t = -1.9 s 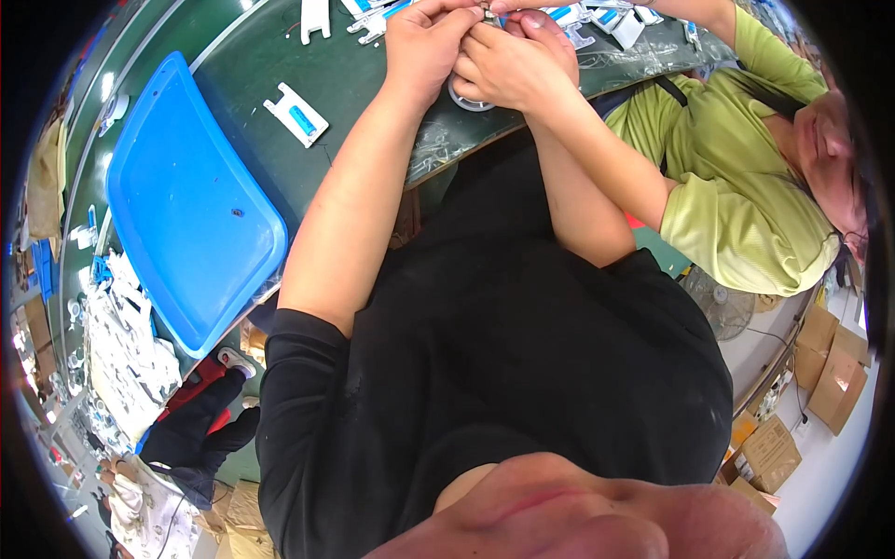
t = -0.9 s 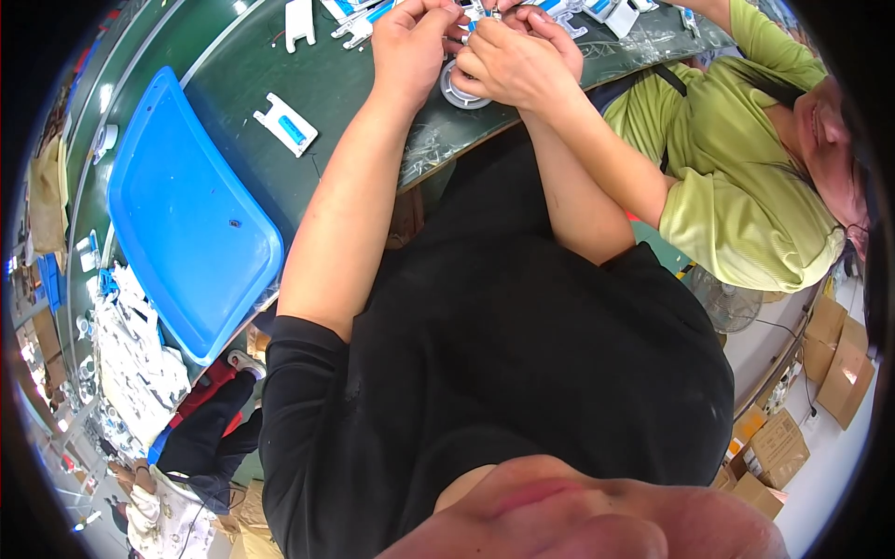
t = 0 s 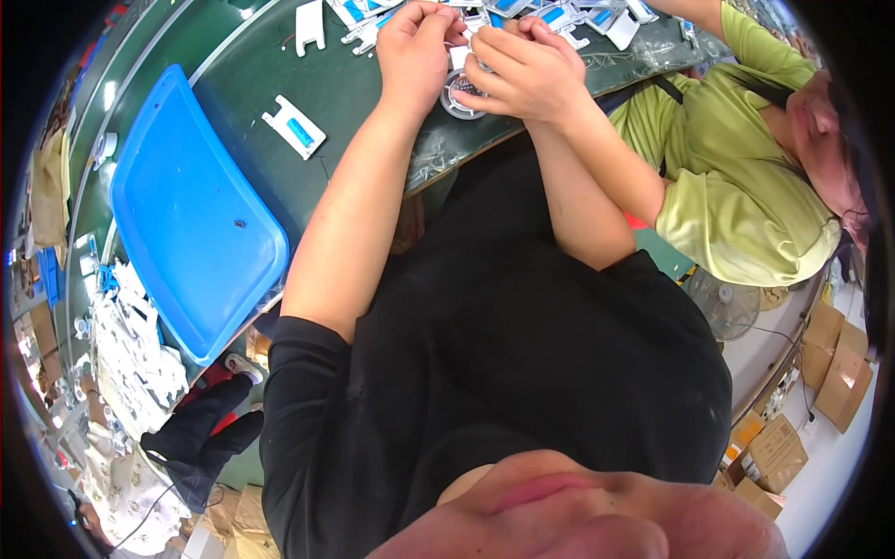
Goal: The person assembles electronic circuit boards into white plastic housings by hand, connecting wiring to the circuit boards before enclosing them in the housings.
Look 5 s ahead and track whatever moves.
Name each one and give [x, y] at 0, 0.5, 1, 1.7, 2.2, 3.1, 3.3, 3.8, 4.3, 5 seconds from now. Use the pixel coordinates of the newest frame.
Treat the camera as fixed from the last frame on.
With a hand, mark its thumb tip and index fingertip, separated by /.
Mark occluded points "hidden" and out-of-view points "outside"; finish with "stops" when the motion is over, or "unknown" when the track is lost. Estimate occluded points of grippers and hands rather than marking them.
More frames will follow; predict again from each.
round white housing with circuit board: [464, 96] [464, 96] [475, 88] [598, 83] [579, 36] hidden hidden outside stops
white notched plastic plate: [294, 127] [294, 127] [294, 127] [294, 127] [311, 107] [378, 119] stops
small blue plastic insert: [299, 133] [299, 133] [299, 133] [299, 133] hidden hidden hidden [367, 126] stops
left hand: [443, 11]/[453, 20] [478, 29]/[456, 15] [469, 42]/[460, 14] [415, 59]/[407, 39] [339, 116]/[318, 98] [376, 136]/[386, 117] [382, 129]/[385, 111] [372, 125]/[363, 105] [368, 118]/[360, 96] [375, 120]/[367, 92]
right hand: [537, 26]/[518, 30] [537, 24]/[521, 30] [470, 97]/[480, 57] [579, 91]/[618, 62] [555, 46]/[599, 17] outside outside [395, 66]/[366, 45] [384, 112]/[378, 86] [383, 116]/[376, 93]

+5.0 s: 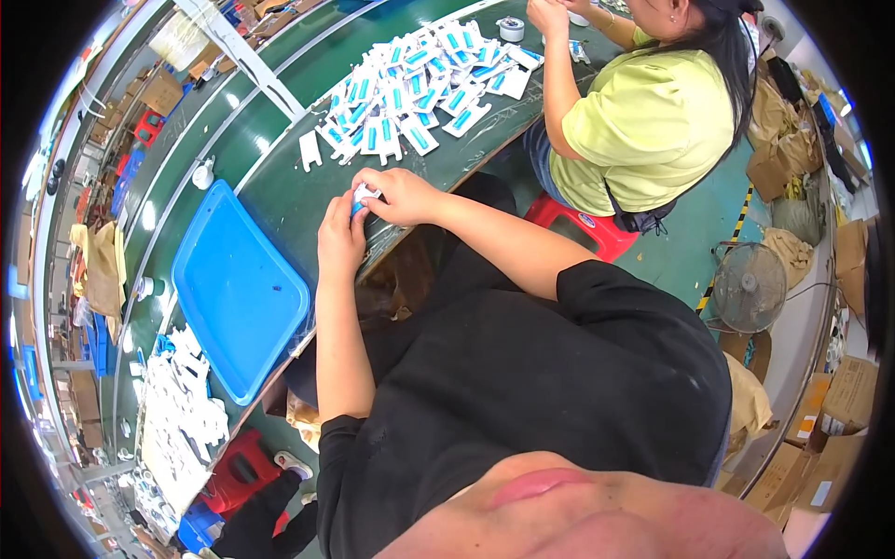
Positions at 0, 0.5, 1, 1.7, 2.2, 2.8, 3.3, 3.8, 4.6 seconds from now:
white notched plastic plate: [362, 198] [364, 206] [359, 189] [330, 226] [330, 226] [330, 226] [342, 214] [351, 218] [342, 229]
small blue plastic insert: [357, 208] [335, 240] [312, 278] [355, 272] [136, 68] hidden hidden hidden hidden
left hand: [362, 207]/[353, 189] [350, 199]/[349, 197] [316, 280]/[321, 253] [367, 271]/[357, 260] [297, 335]/[282, 319] [320, 382]/[327, 379] [347, 317]/[357, 315] [358, 242]/[324, 219] [345, 259]/[338, 240]
right hand: [366, 203]/[358, 188] [374, 194]/[364, 185] [382, 196]/[370, 170] [377, 256]/[367, 253] [170, 49]/[165, 40] unknown

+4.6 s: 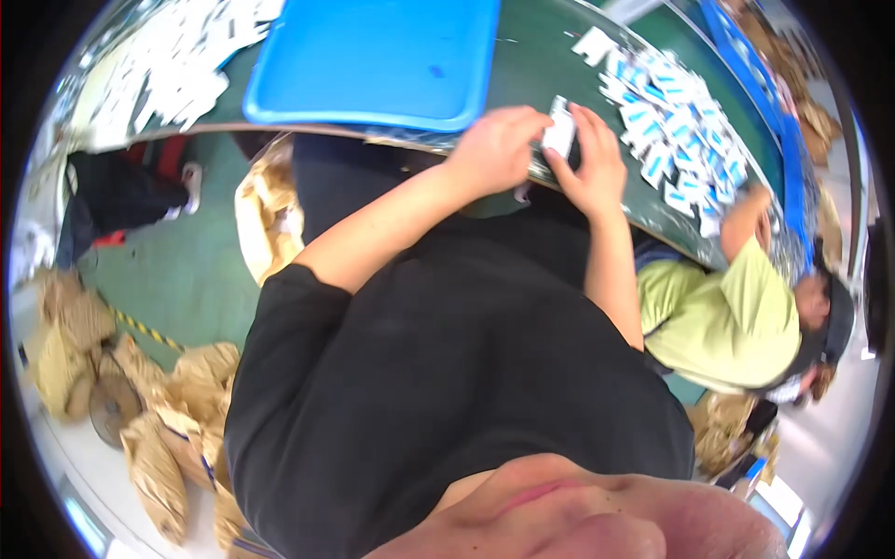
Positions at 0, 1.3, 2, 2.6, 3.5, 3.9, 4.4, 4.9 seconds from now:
white notched plastic plate: [559, 129] [571, 109] stops
blue plastic tray: [378, 56] [377, 14] [556, 195] [543, 149] outside outside outside outside
left hand: [525, 142]/[549, 130] [237, 119]/[235, 98] [214, 91]/[268, 79] [300, 12]/[352, 5] [379, 113]/[376, 108] [372, 123]/[371, 116] [375, 139]/[373, 126] [383, 135]/[377, 123]
right hand: [551, 150]/[575, 108] [525, 166]/[536, 125] [729, 261]/[806, 299] [658, 296]/[669, 288] outside outside outside outside

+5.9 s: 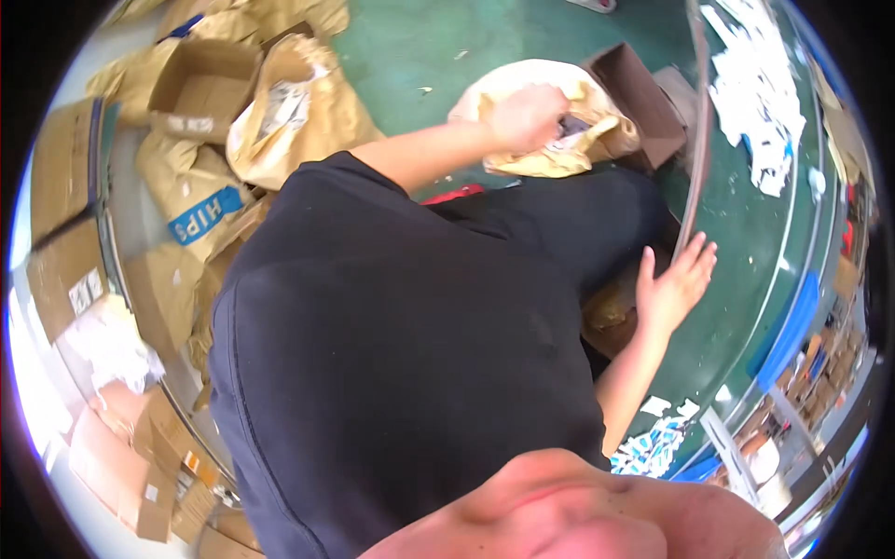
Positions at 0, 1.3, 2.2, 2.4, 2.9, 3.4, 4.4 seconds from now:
handful of white plastic plates: hidden hidden hidden hidden hidden [292, 84] [674, 54]
left hand: [549, 121]/[562, 110] [305, 114]/[310, 92] [284, 85]/[268, 90] [334, 91]/[317, 99] [312, 92]/[300, 91] [295, 97]/[281, 74] [658, 58]/[710, 30]
right hand: [654, 247]/[704, 233] [657, 255]/[704, 236] [651, 241]/[697, 226] [662, 258]/[706, 240] [657, 247]/[701, 232] [658, 247]/[701, 232] [637, 268]/[688, 256]

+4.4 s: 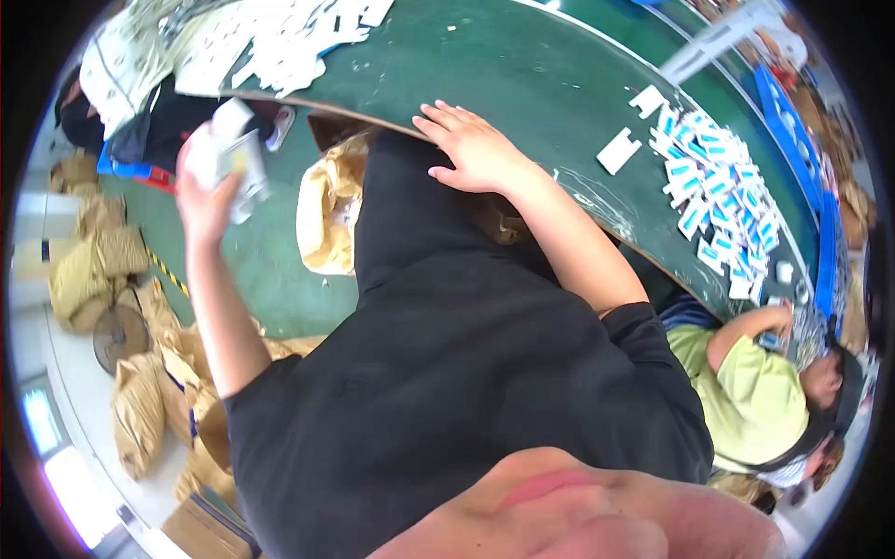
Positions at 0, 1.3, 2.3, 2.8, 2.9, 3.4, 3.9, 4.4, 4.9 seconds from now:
handful of white plastic plates: [231, 157] [523, 27] stops
handful of white plastic plates: hidden hidden hidden hidden hidden hidden [260, 372] [240, 403] [192, 181]
left hand: [231, 173]/[207, 133] [250, 352]/[254, 359] [319, 316]/[309, 320] [357, 274]/[340, 270] [364, 269]/[346, 264] [322, 295]/[303, 291] [269, 353]/[250, 355] [253, 395]/[233, 410] [227, 183]/[194, 163]
right hand: [436, 167]/[419, 115] [508, 154]/[499, 107] [438, 135]/[417, 84] [434, 139]/[423, 86] [426, 144]/[416, 92] [422, 146]/[411, 94] [417, 145]/[408, 93] [426, 143]/[412, 95] [430, 160]/[422, 109]

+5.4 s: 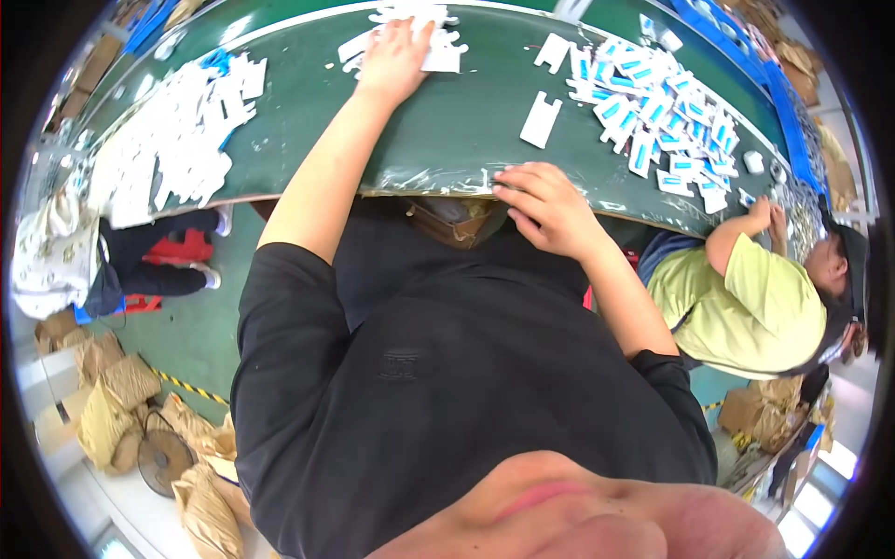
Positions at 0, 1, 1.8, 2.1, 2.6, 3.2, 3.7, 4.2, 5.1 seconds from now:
white notched plastic plate: [540, 120] [508, 100] hidden hidden hidden hidden hidden hidden hidden
handful of white plastic plates: [420, 34] [435, 48] [412, 38] stops
white notched plastic plate: hidden hidden [309, 83] [221, 100] hidden hidden hidden hidden hidden
white notched plastic plate: hidden hidden [417, 79] [417, 79] [423, 77] [435, 97] [448, 93] [449, 111] [439, 116]
white notched plastic plate: hidden hidden hidden hidden hidden [383, 69] [408, 121] [418, 118] [425, 116]
white notched plastic plate: hidden [461, 53] [461, 53] [461, 53] [461, 53] [461, 53] [461, 53] [461, 53] [494, 76]
left hand: [422, 62]/[430, 22] [447, 63]/[443, 29] [300, 102]/[293, 98] [216, 115]/[218, 95] [395, 72]/[362, 33] [390, 77]/[370, 78] [414, 129]/[406, 118] [412, 130]/[414, 89] [444, 150]/[452, 135]
right hand: [519, 214]/[500, 188] [537, 122]/[534, 113] [476, 135]/[471, 108] [462, 142]/[453, 116] [444, 109]/[442, 87] [452, 118]/[460, 109] [456, 93]/[444, 78] [444, 121]/[427, 88] [485, 84]/[491, 62]

